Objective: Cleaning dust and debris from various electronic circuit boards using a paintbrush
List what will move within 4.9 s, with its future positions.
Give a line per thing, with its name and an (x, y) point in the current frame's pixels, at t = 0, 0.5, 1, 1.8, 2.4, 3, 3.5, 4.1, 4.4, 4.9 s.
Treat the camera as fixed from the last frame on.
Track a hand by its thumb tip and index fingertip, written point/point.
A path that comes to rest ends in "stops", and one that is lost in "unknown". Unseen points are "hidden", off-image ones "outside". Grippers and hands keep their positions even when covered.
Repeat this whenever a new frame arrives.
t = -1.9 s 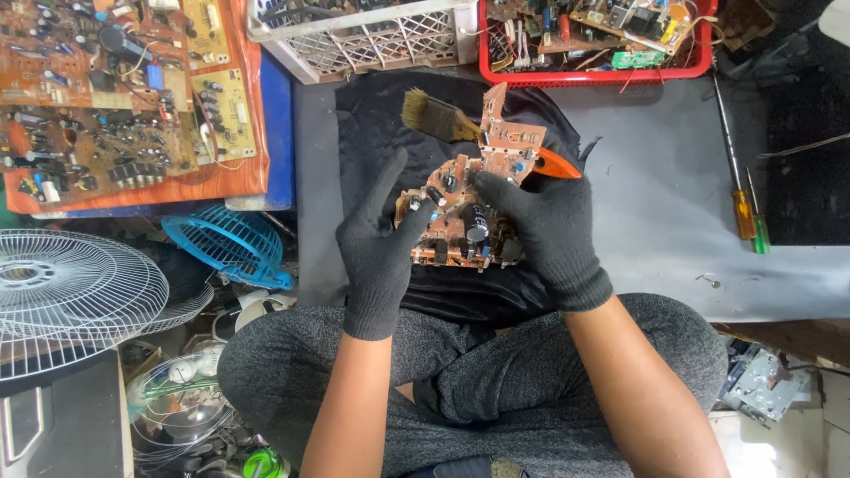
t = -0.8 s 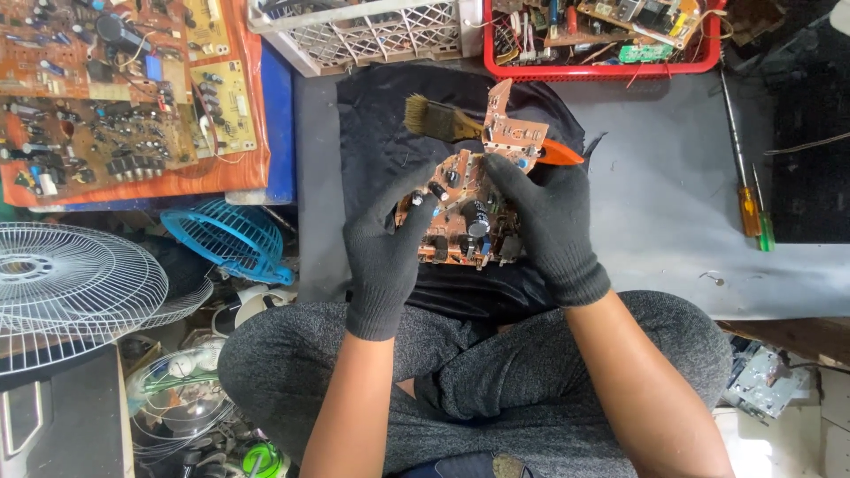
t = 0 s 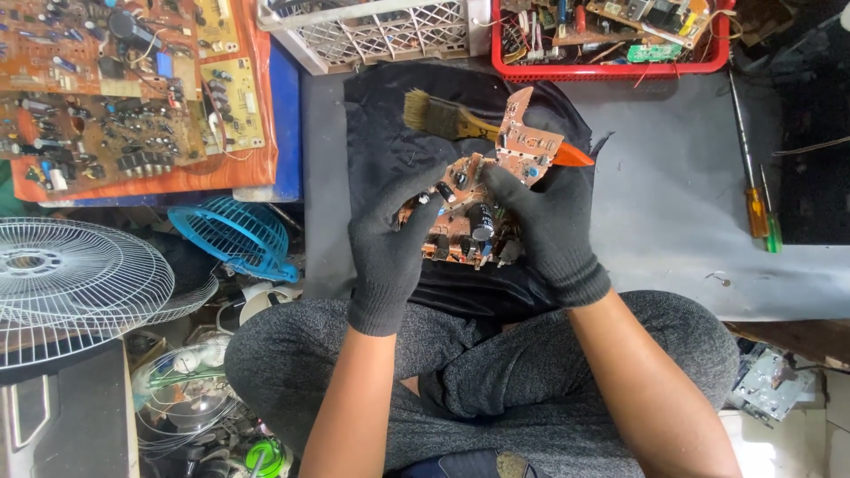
paintbrush with orange-tipped handle: (481, 127) (480, 131) (477, 136) (479, 140) (476, 144) (483, 132) (485, 137) (485, 133) (477, 142) (482, 149)
right hand: (482, 175)/(510, 145) (476, 164)/(517, 134) (486, 170)/(504, 160) (469, 169)/(518, 121) (480, 179)/(511, 156) (536, 143)/(519, 142) (516, 137)/(520, 114) (494, 154)/(518, 117) (482, 179)/(499, 159) (488, 178)/(521, 151)

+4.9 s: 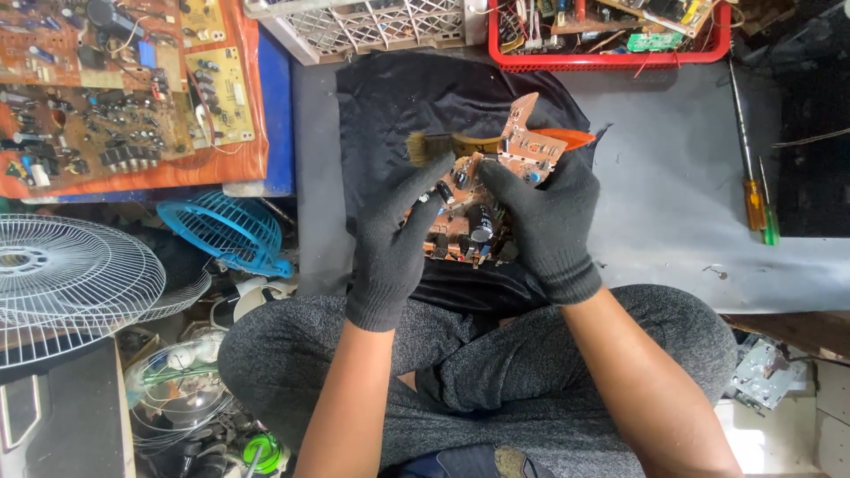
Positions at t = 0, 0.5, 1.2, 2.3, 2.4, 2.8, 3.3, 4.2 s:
broken brown circuit board: (475, 194) (472, 195) (471, 189) (470, 176) stops
paintbrush with orange-tipped handle: (483, 145) (478, 141) (535, 130) (547, 139) stops
left hand: (438, 202)/(449, 158) (442, 211)/(438, 158) (426, 195)/(424, 157) (435, 193)/(410, 155) (436, 196)/(414, 160) (429, 196)/(414, 173) (436, 193)/(421, 171) (435, 196)/(417, 165)
right hand: (490, 174)/(523, 147) (520, 157)/(519, 134) (509, 126)/(516, 108) (526, 129)/(511, 151) stops

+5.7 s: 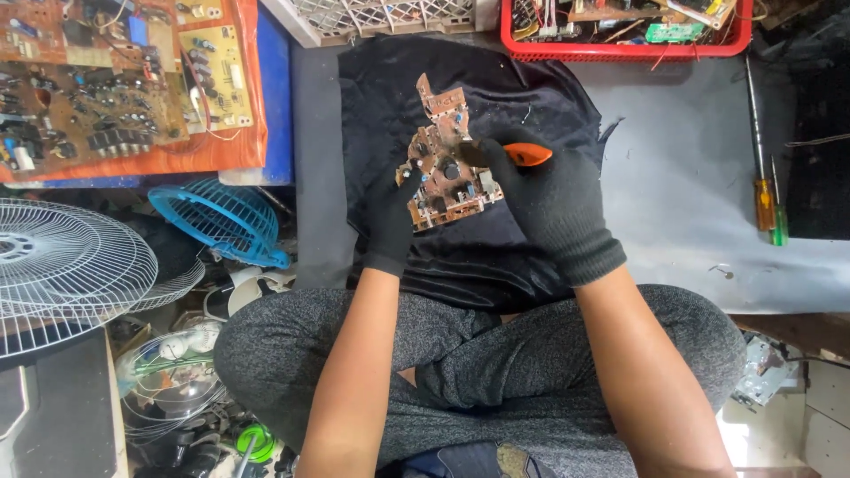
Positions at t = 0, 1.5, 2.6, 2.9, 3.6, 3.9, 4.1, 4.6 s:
paintbrush with orange-tipped handle: (510, 154) (496, 121) (481, 137) (494, 129) (519, 117) (491, 91) (491, 77) (498, 71)
left hand: (424, 172)/(388, 149) (420, 167)/(389, 148) (425, 172)/(395, 149) (426, 174)/(398, 150) (420, 171)/(398, 148) (408, 179)/(408, 155) (406, 179)/(407, 158) (405, 181)/(400, 155)
right hand: (489, 139)/(496, 135) (479, 132)/(478, 112) (485, 131)/(489, 126) (490, 128)/(494, 125) (537, 104)/(530, 107) (524, 134)/(518, 101) (549, 108)/(530, 102) (536, 124)/(509, 112)

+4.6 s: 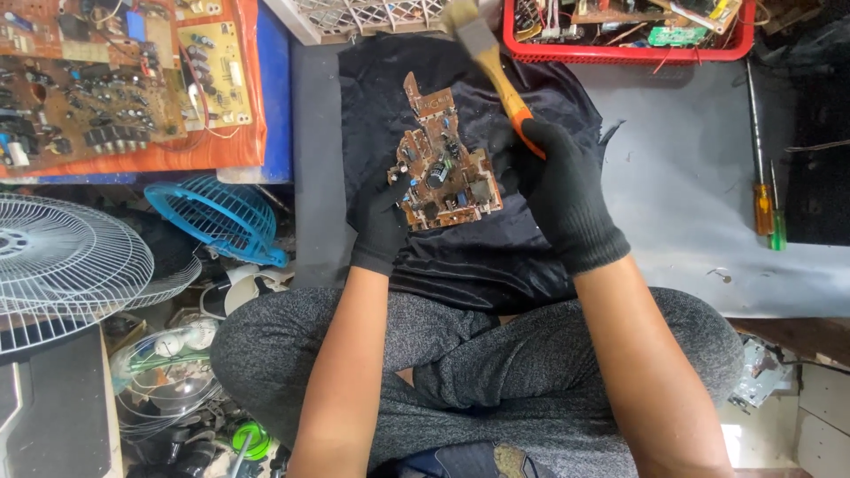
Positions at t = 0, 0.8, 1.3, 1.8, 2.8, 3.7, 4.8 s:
broken brown circuit board: (442, 165) (440, 172) (436, 173) (446, 173) (471, 175) stops
paintbrush with orange-tipped handle: (497, 72) (510, 86) (506, 88) (520, 81) (642, 73) (641, 75) (647, 80)
left hand: (402, 181)/(398, 156) (410, 176)/(383, 154) (413, 177)/(397, 153) (411, 181)/(381, 152) (429, 180)/(408, 149) (429, 186)/(412, 162) (437, 188)/(423, 166)
right hand: (535, 125)/(507, 113) (450, 166)/(477, 157) (443, 167)/(471, 163) (457, 153)/(487, 158) (472, 157)/(544, 148) (492, 133)/(545, 146) (502, 142)/(538, 141)

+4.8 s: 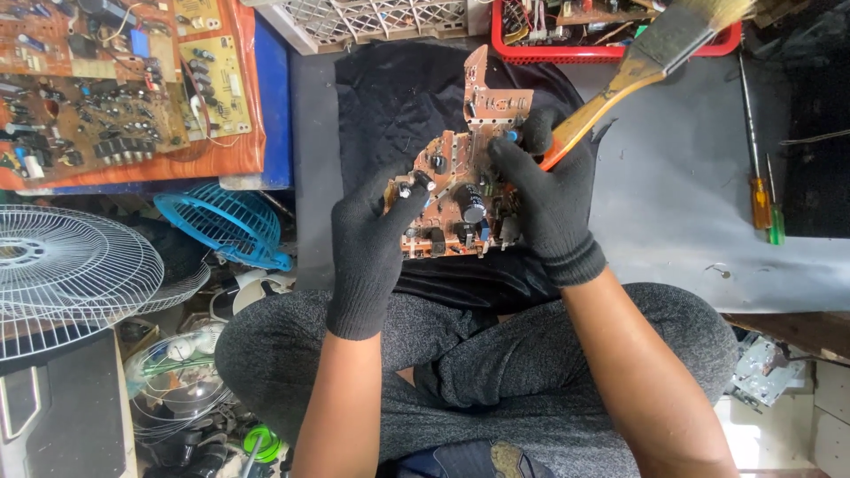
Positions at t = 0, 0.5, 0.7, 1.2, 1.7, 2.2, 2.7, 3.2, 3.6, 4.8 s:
broken brown circuit board: (464, 178) (457, 175) (460, 177) (461, 176) (459, 176) (458, 178) (442, 171) (436, 164) (439, 174) (444, 171)
paintbrush with orange-tipped handle: (631, 77) (620, 78) (623, 79) (624, 77) (622, 79) (618, 74) (576, 64) (479, 95) (503, 147) (560, 112)
left hand: (430, 189)/(417, 168) (425, 189)/(409, 162) (422, 188)/(408, 162) (426, 191)/(411, 167) (427, 188)/(413, 165) (412, 194)/(418, 170) (398, 179)/(394, 151) (398, 168)/(379, 145) (406, 174)/(385, 153) (408, 186)/(393, 162)
right hand: (493, 142)/(528, 140) (473, 148)/(528, 140) (470, 143)/(529, 135) (471, 151)/(529, 137) (467, 154)/(527, 139) (481, 137)/(527, 140) (524, 116)/(532, 101) (508, 135)/(521, 109) (541, 126)/(536, 127) (563, 108)/(562, 108)

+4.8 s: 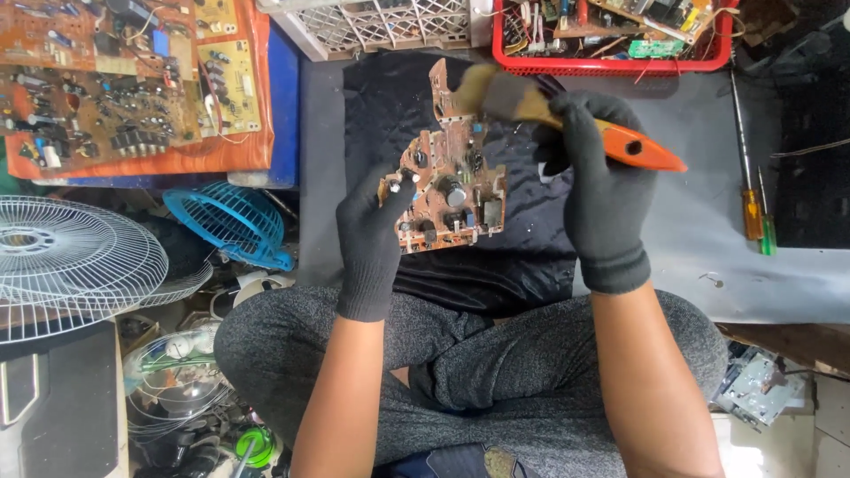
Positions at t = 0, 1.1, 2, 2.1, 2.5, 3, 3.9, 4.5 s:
broken brown circuit board: (449, 173) (456, 175) (459, 178) (464, 178) (463, 183) (479, 192) (471, 191) (459, 190)
paintbrush with orange-tipped handle: (558, 117) (536, 144) (544, 142) (582, 123) (587, 150) (557, 215) (530, 203) (563, 193)
left hand: (415, 186)/(401, 163) (421, 180)/(402, 160) (437, 184)/(413, 166) (436, 183)/(418, 169) (427, 192)/(411, 172) (438, 199)/(436, 171) (437, 195)/(413, 165) (428, 194)/(413, 171)
right hand: (560, 113)/(560, 113) (528, 136)/(533, 131) (541, 151)/(531, 142) (568, 124)/(567, 124) (575, 157)/(572, 158) (577, 226)/(562, 216) (539, 218)/(537, 207) (620, 189)/(577, 187)

